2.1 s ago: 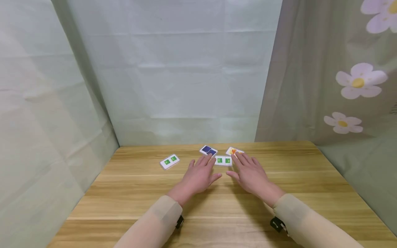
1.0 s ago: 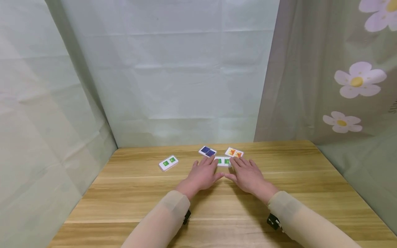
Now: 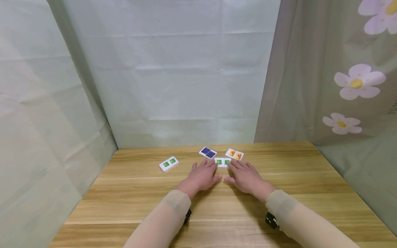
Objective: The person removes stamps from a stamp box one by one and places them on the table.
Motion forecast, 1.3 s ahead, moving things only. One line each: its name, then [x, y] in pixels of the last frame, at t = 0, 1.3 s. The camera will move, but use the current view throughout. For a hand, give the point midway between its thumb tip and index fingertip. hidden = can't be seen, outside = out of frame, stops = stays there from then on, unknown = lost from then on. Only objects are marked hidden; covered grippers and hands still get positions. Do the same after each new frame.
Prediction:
left hand: [212, 171] [211, 180]
right hand: [220, 172] [220, 181]

